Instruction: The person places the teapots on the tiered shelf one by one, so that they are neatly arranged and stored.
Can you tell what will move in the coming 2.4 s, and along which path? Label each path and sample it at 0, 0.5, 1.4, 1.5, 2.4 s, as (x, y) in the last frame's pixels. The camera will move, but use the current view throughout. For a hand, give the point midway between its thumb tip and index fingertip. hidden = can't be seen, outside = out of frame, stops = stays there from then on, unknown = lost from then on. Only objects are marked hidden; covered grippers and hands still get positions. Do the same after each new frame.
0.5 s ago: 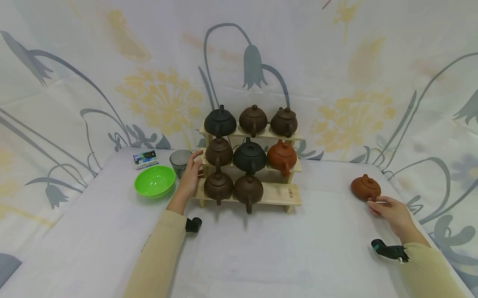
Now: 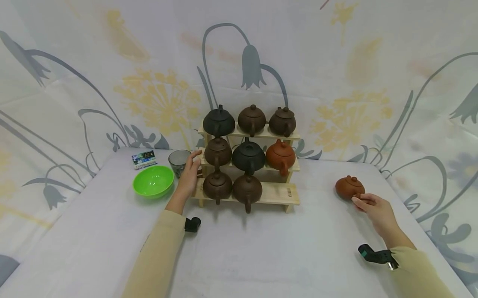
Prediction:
reddish-brown clay teapot: (350, 188) (334, 186) (302, 193) (297, 194) (277, 191)
right hand: (354, 197) (338, 197) (308, 210) (304, 211) (282, 210)

